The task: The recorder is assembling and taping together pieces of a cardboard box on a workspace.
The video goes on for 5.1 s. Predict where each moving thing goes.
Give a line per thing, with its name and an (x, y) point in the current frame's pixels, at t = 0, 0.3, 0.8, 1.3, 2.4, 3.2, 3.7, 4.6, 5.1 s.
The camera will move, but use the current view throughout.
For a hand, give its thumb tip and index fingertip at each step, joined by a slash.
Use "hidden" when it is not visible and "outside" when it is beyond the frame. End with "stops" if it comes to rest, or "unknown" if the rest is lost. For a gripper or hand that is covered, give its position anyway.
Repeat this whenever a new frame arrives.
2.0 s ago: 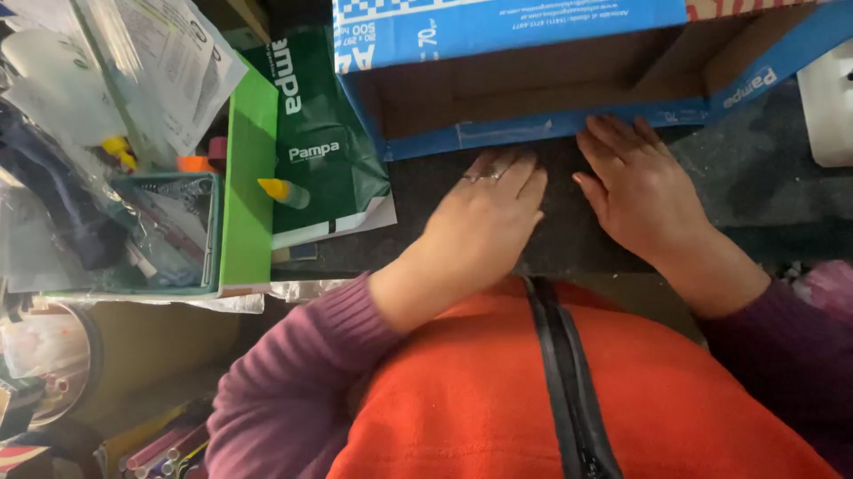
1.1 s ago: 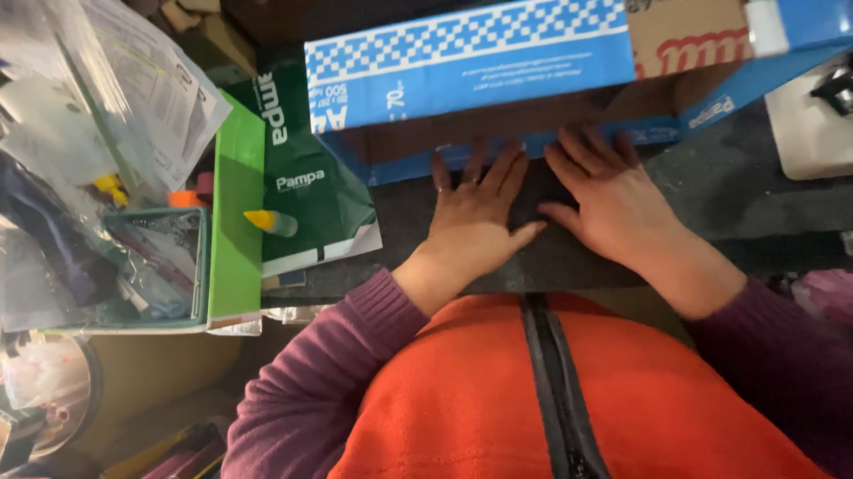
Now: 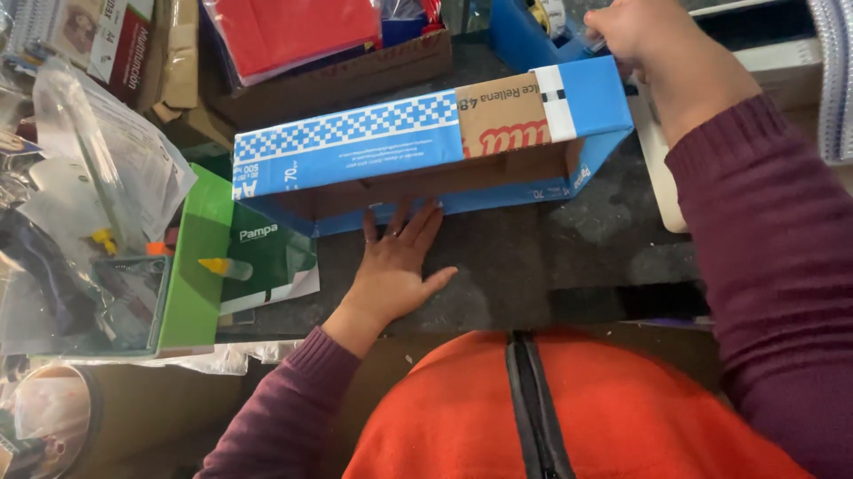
blue paper-covered cardboard box: (433, 154) (427, 155) (425, 157) (430, 154) (455, 147) (443, 154) stops
strip of clear tape: hidden (590, 35) hidden hidden (473, 207) (440, 192) (438, 189) (432, 195) (429, 193)
right hand: (589, 14)/(592, 30) (593, 8)/(590, 24) (622, 50)/(626, 62) (601, 57)/(626, 66) (488, 213)/(486, 208) (454, 190)/(456, 185) (456, 181)/(463, 178) (447, 189)/(450, 183) (464, 201)/(456, 189)

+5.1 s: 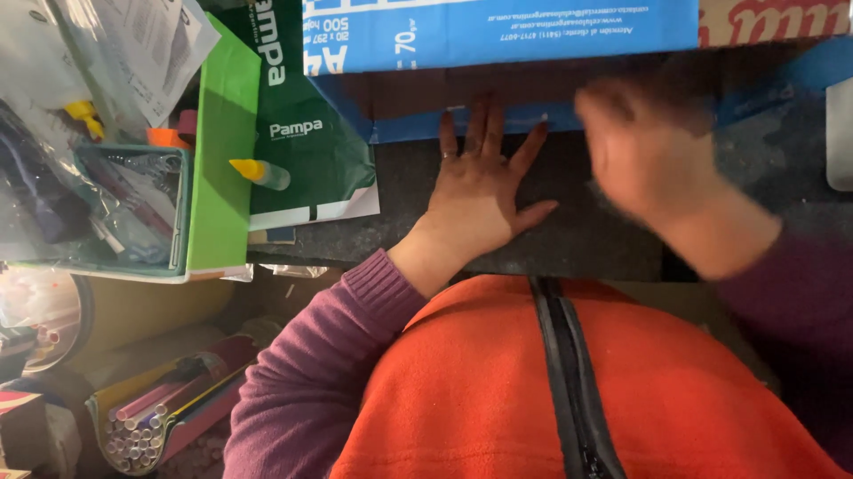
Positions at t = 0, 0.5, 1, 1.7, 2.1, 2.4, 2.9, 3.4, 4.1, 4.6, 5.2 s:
blue paper-covered cardboard box: (566, 56) (572, 62) (579, 67) (573, 71) (574, 62) (562, 58) (574, 49) (582, 46) (567, 49) (568, 55) (578, 51)
left hand: (552, 207)/(541, 123) (550, 209)/(545, 128) (555, 206)/(543, 127) (555, 208)/(568, 103) (547, 208)/(524, 104) (541, 203)/(498, 101) (544, 202)/(495, 101) (543, 200)/(495, 103) (493, 193)/(418, 106) (495, 193)/(426, 103) (492, 187)/(429, 99)
right hand: (582, 125)/(574, 107) (564, 172)/(557, 114) (572, 177)/(560, 120) (573, 166)/(572, 110) (566, 166)/(583, 102) (581, 127)/(591, 105) (567, 115)/(562, 114) (554, 121)/(545, 111) (543, 141)/(535, 97) (548, 139)/(539, 98) (838, 72)/(846, 84)

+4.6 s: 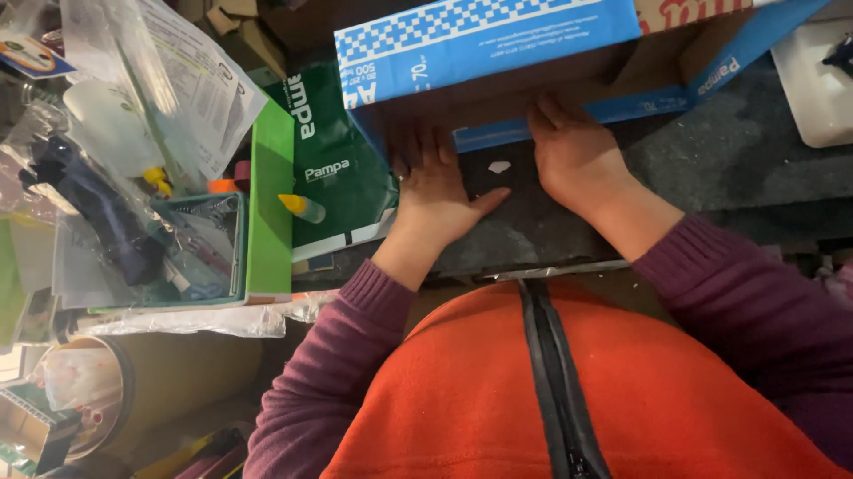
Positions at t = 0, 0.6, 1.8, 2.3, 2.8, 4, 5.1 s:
blue paper-covered cardboard box: (553, 69) (561, 64) (407, 41) (393, 46) (381, 42) (448, 84) (458, 70)
strip of clear tape: hidden hidden hidden hidden hidden (762, 17) (508, 124)
left hand: (506, 194)/(436, 124) (503, 189)/(439, 119) (445, 160)/(394, 134) (446, 169)/(390, 137) (448, 171)/(385, 120) (434, 152)/(397, 105) (547, 192)/(492, 130)
right hand: (546, 141)/(533, 108) (774, 50)/(783, 59) (679, 12)/(673, 33) unknown

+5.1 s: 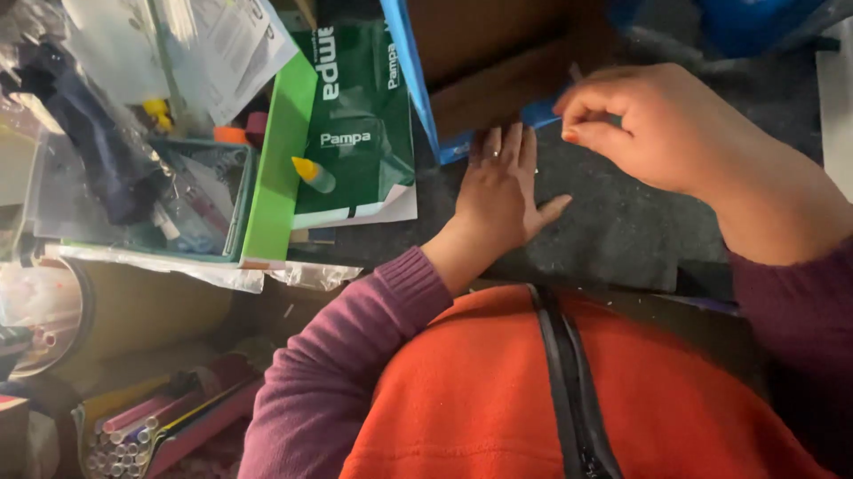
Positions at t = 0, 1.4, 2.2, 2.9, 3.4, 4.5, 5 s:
strip of clear tape: (549, 122) (495, 99) (497, 109) hidden hidden hidden hidden
left hand: (566, 202)/(526, 126) (565, 196)/(519, 128) (566, 197)/(525, 131) (559, 192)/(529, 103) (548, 189)/(496, 106) stops
right hand: (564, 134)/(566, 124) (525, 79)/(520, 79) (548, 133)/(523, 103) (556, 137)/(559, 123) (549, 131)/(552, 120) (563, 138)/(555, 111) (589, 109)/(591, 102)

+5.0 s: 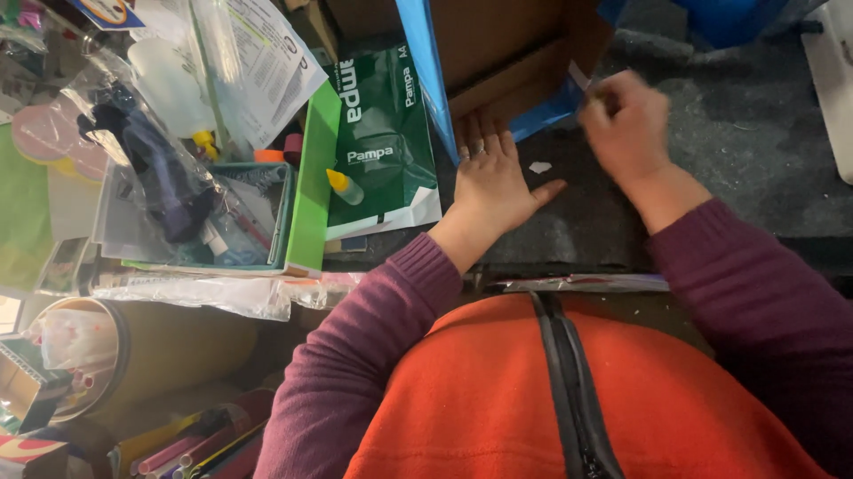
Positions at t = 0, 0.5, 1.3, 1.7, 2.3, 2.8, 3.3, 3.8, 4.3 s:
blue paper-covered cardboard box: (507, 56) (510, 55) (509, 57) (506, 54) (504, 50) (474, 36) (516, 15) (530, 12) (541, 56)
left hand: (561, 186)/(495, 119) (563, 185)/(497, 114) (470, 86)/(411, 43) (451, 108)/(441, 106) (461, 81)/(434, 74) (446, 87)/(437, 85) (478, 70)/(489, 88) (571, 100)/(574, 102) (612, 195)/(607, 190)
right hand: (585, 108)/(586, 102) (566, 100)/(583, 98) (570, 99)/(586, 101) (570, 106)/(590, 105) (570, 108)/(584, 105) (585, 98)/(599, 88) (723, 82)/outside (752, 53)/(747, 0) (722, 75)/(727, 33)

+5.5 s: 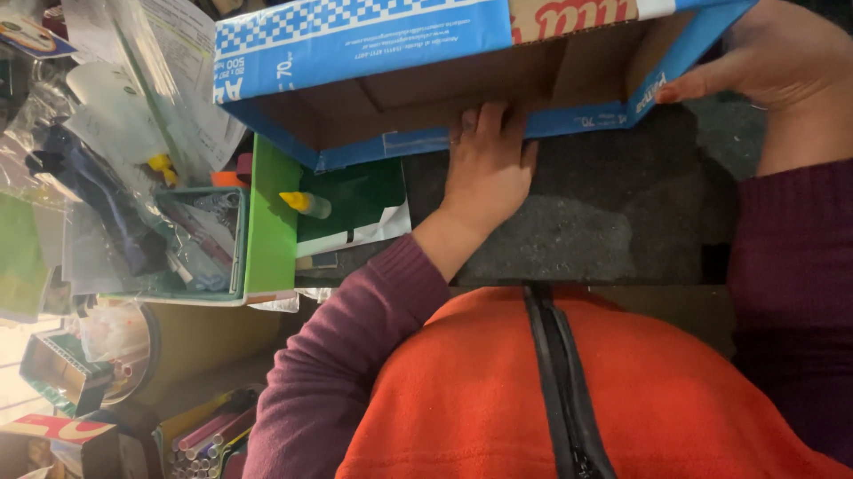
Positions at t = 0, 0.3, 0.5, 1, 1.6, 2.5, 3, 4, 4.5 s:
blue paper-covered cardboard box: (467, 72) (469, 70) (467, 70) (465, 69) (457, 68) (447, 74) (442, 75) (444, 75) (459, 81)
strip of clear tape: hidden hidden hidden hidden hidden hidden hidden (724, 151) (522, 122)
left hand: (532, 148)/(524, 104) (528, 145)/(530, 111) (538, 137)/(534, 102) (544, 135)/(538, 103) (548, 133)/(533, 100) (522, 121)/(520, 106) (524, 120)/(522, 107) (524, 169)/(526, 142) (552, 207)/(530, 149)
right hand: (662, 87)/(677, 71) (661, 80)/(689, 75) (662, 79)/(689, 69) (661, 81)/(685, 75) (696, 96)/(707, 44) unknown

